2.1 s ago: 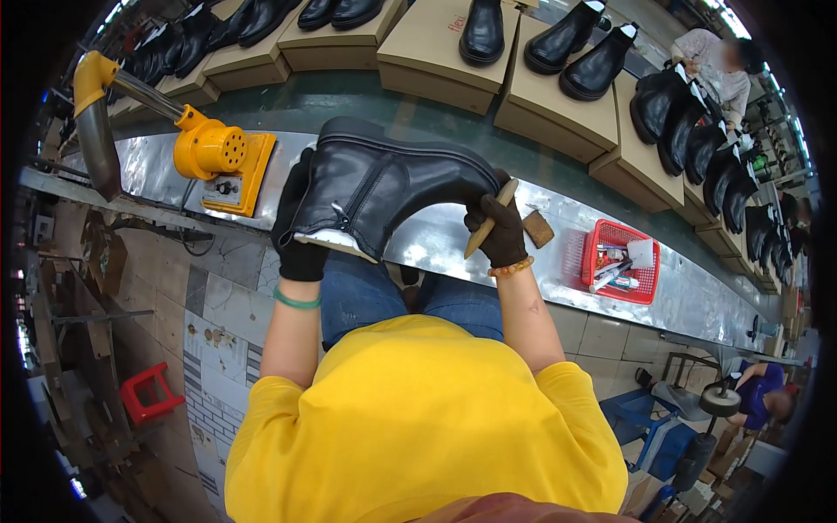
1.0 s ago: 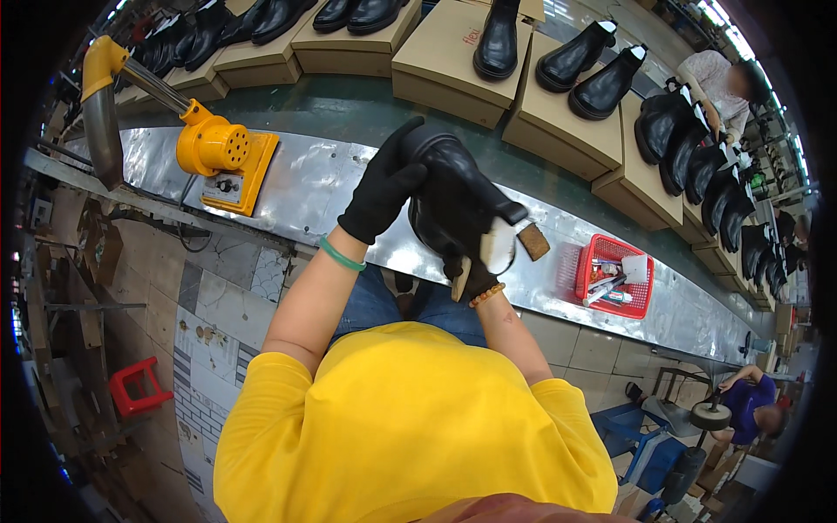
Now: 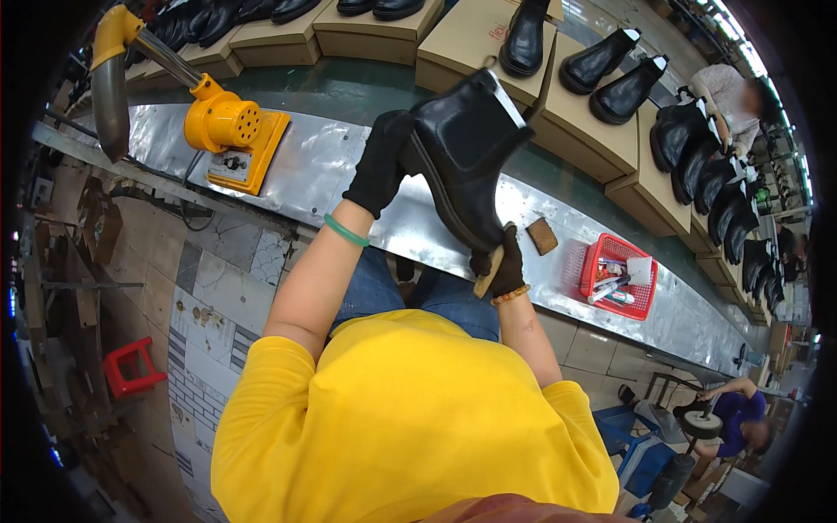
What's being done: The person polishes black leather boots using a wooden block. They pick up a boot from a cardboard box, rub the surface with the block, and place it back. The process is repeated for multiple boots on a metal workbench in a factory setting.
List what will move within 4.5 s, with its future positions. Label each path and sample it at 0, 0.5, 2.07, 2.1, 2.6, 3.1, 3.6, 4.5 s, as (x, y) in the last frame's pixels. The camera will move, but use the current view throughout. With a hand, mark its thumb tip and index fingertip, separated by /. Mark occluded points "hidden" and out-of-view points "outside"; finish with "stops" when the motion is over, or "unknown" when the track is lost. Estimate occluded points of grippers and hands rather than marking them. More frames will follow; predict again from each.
black leather ankle boot: (466, 154) (448, 141) (370, 175) (366, 171) (366, 156) (492, 23) (483, 16) (484, 24)
wooden shoe brush: (489, 271) (519, 223) (421, 244) (420, 244) (482, 228) (479, 227) (477, 227) (481, 215)
left hand: (403, 121)/(410, 113) (382, 149)/(399, 135) (374, 178)/(349, 149) (382, 180)/(350, 151) (371, 153)/(362, 138) (513, 58)/(478, 15) (498, 70)/(495, 40) (425, 216)/(418, 183)
right hand: (513, 222)/(482, 228) (565, 183)/(533, 182) (398, 240)/(407, 211) (395, 242)/(403, 212) (476, 203)/(481, 193) (475, 203)/(479, 200) (472, 201)/(475, 198) (475, 186)/(476, 185)

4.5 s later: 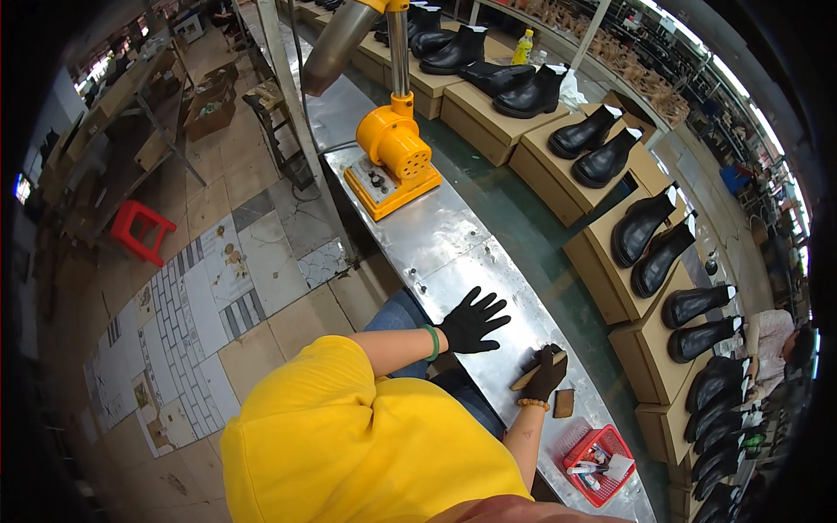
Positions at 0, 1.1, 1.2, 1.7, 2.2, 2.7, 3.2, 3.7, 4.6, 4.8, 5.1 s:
wooden shoe brush: (536, 371) (532, 367) (533, 366) (530, 366) (529, 363) (529, 362) (527, 359) (527, 358) stops
right hand: (548, 347)/(548, 346) (543, 343)/(545, 342) (543, 343)/(545, 342) (542, 341)/(544, 340) (539, 338)/(543, 338) (537, 338)/(542, 336) (538, 336)/(540, 336) (537, 334)/(540, 333) (535, 331)/(537, 330) stops

